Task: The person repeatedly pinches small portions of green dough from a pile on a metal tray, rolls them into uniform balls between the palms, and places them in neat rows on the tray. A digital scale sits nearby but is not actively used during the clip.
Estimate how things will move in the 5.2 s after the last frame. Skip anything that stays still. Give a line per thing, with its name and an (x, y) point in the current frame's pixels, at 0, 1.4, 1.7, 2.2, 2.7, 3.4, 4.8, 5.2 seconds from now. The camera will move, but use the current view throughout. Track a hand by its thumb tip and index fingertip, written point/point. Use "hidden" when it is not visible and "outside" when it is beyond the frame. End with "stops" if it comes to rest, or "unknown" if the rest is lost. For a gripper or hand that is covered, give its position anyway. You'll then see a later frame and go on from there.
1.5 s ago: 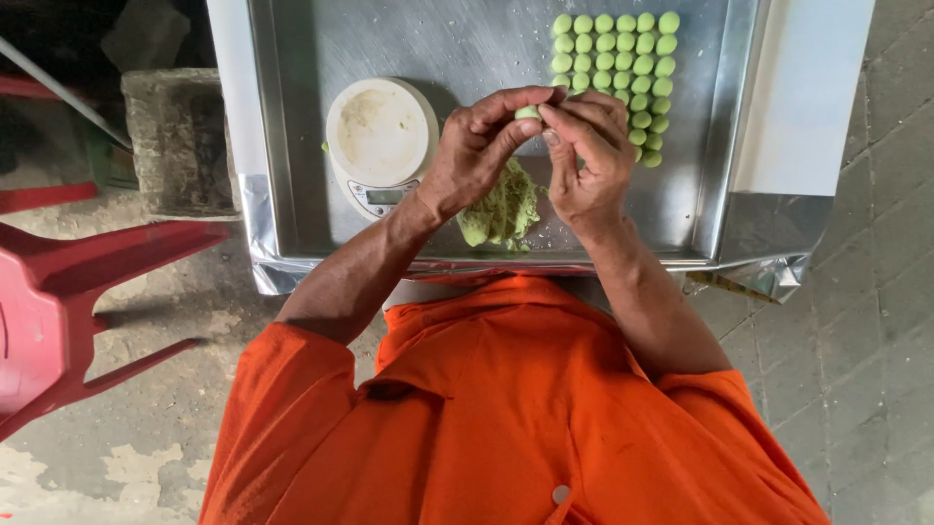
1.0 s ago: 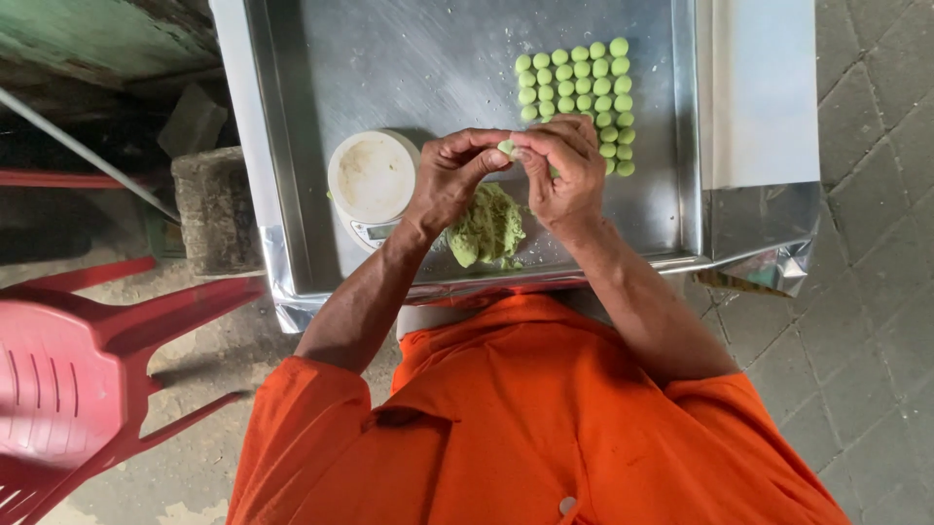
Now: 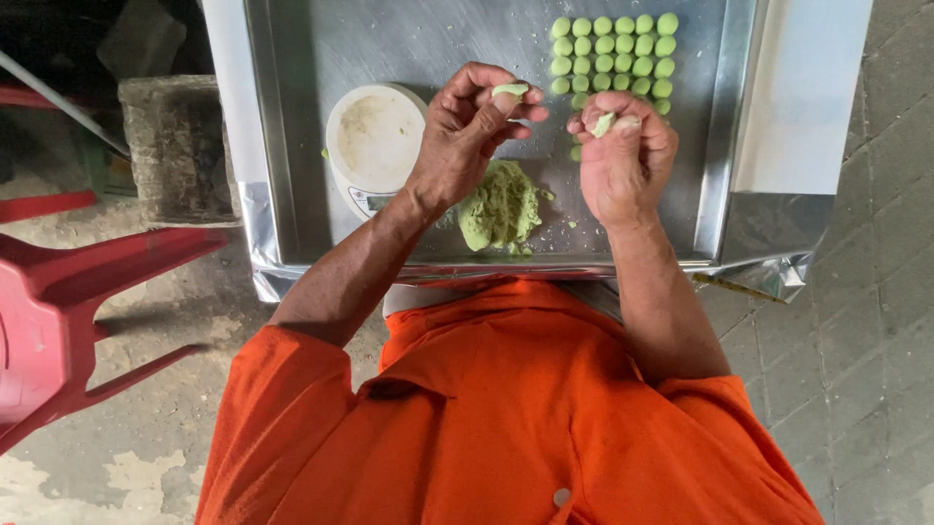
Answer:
small green dough ball: (509, 90) (548, 130) (523, 93) (533, 118) (544, 115) (532, 123) (494, 152) (517, 149)
left hand: (507, 101)/(512, 88) (552, 143)/(577, 106) (526, 105)/(539, 78) (541, 136)/(541, 106) (543, 136)/(557, 90) (539, 141)/(536, 126) (426, 88)/(504, 33) (461, 101)/(527, 37)
right hand: (625, 124)/(602, 106) (559, 132)/(560, 118) (559, 154)/(562, 134) (522, 204)/(522, 191) (549, 116)/(556, 99) (613, 85)/(601, 89) (641, 112)/(658, 11) (516, 148)/(527, 136)

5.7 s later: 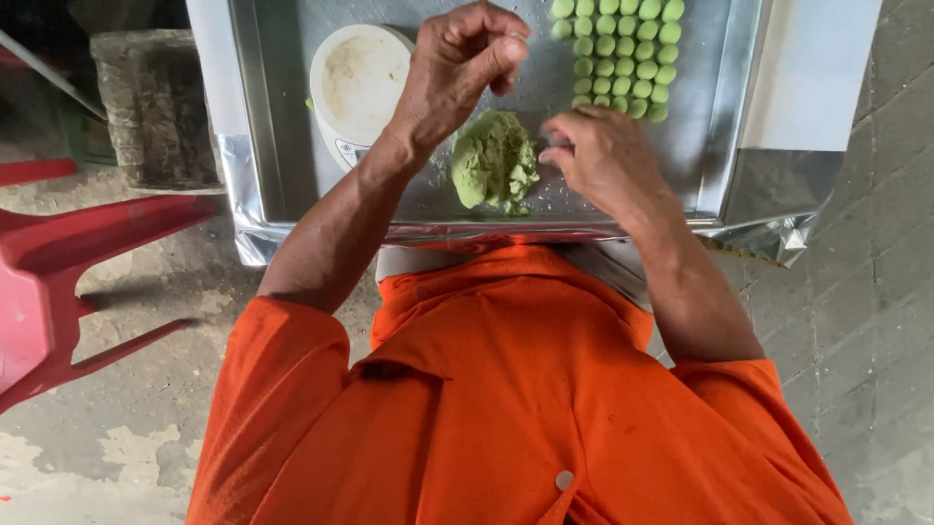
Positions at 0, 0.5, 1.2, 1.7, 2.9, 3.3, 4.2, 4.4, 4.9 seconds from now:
small green dough ball: (534, 91) (548, 59) (529, 60) (538, 81) hidden (550, 108) (536, 96) (541, 108) (542, 108)
left hand: (526, 43)/(533, 39) (538, 70)/(556, 39) (535, 80)/(539, 46) (544, 91)/(554, 65) (538, 101)/(556, 74) (524, 109)/(546, 82) (531, 94)/(537, 97) (533, 111)/(539, 98) (534, 109)/(545, 99)
right hand: (542, 145)/(547, 136) (551, 63)/(564, 56) (552, 93)/(557, 98) (500, 173)/(505, 158) (538, 108)/(549, 86) (549, 106)/(554, 93) (538, 105)/(540, 85) (549, 106)/(551, 97) (544, 117)/(539, 117)

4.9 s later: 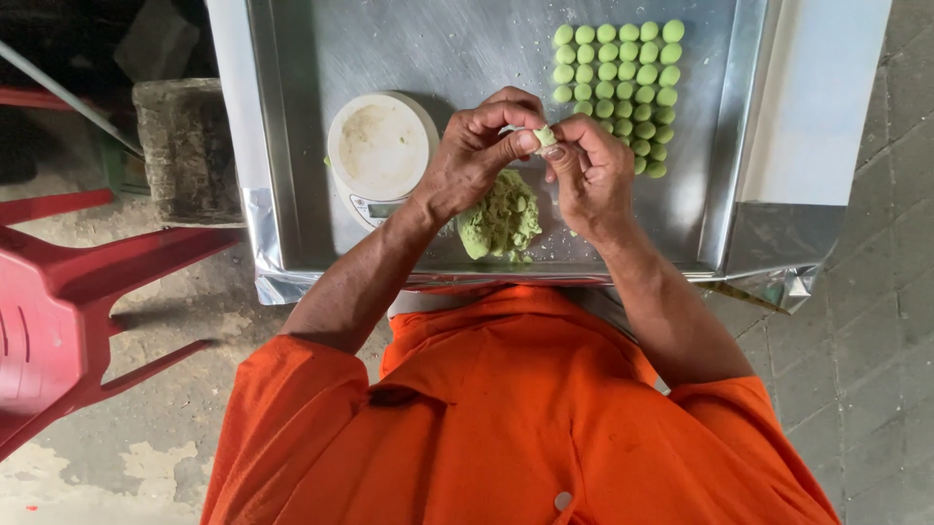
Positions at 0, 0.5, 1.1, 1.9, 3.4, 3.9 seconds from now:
right hand: (546, 146)/(543, 145) (560, 130)/(560, 120) (556, 140)/(548, 141) (544, 147)/(552, 119) (553, 139)/(550, 122) (551, 140)/(554, 143)

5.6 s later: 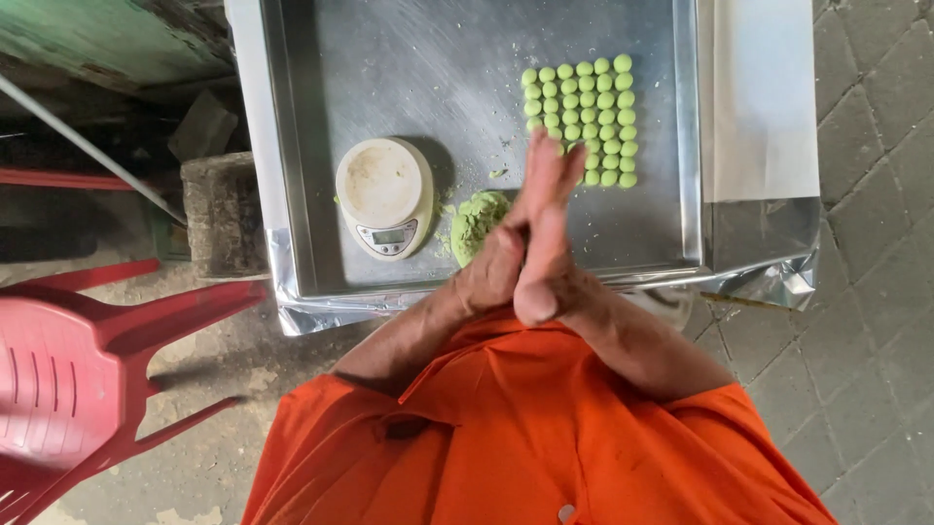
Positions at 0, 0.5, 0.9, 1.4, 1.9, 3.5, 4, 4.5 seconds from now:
left hand: (513, 236)/(558, 155) (526, 271)/(562, 181) (474, 163)/(513, 125) (486, 281)/(537, 157) (473, 259)/(520, 138) (461, 247)/(503, 156) (488, 246)/(541, 153) (494, 258)/(550, 156)
right hand: (522, 170)/(543, 130) (655, 197)/(618, 131) (579, 201)/(596, 137) (503, 269)/(559, 172) (535, 277)/(596, 171) (543, 232)/(506, 151) (515, 330)/(539, 192) (544, 342)/(562, 184)

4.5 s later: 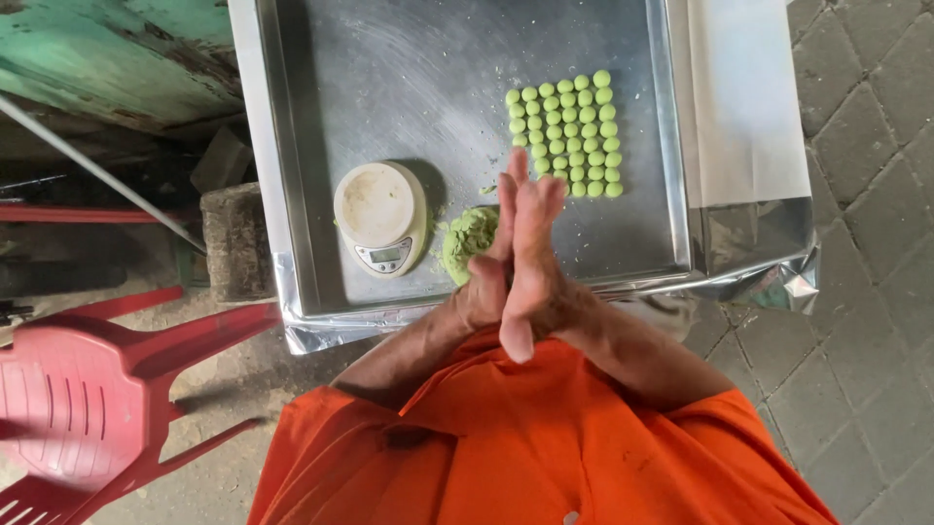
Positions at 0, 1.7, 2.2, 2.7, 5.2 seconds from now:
left hand: (478, 283)/(526, 182) (433, 244)/(494, 190) (441, 207)/(465, 159) (456, 183)/(504, 136) (578, 310)/(541, 217)
right hand: (527, 366)/(527, 212) (465, 349)/(466, 263) (540, 308)/(536, 186) (513, 379)/(501, 252) (513, 301)/(544, 151)

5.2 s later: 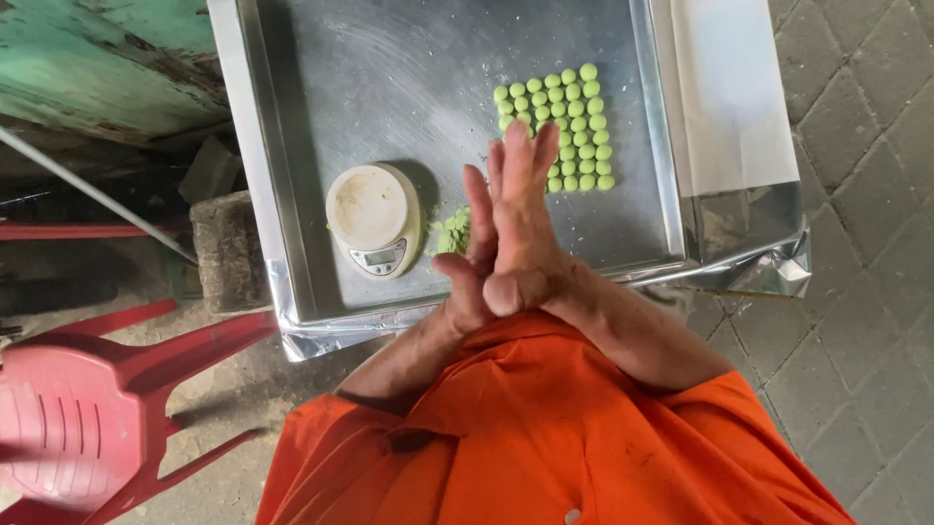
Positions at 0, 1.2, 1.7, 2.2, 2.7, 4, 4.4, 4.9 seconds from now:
small green dough ball: hidden hidden hidden hidden hidden (497, 215) (506, 214) (565, 164)
left hand: (558, 315)/(513, 225) (438, 271)/(460, 176) (477, 267)/(499, 185) (460, 264)/(483, 184) (457, 280)/(491, 171) (415, 167)/(484, 117) (422, 170)/(490, 119) (377, 233)/(414, 160)
right hand: (496, 308)/(517, 156) (526, 172)/(485, 125) (500, 335)/(484, 217) (526, 352)/(477, 227) (516, 278)/(525, 177) (492, 228)/(504, 191) (496, 223)/(505, 202) (549, 167)/(562, 154)

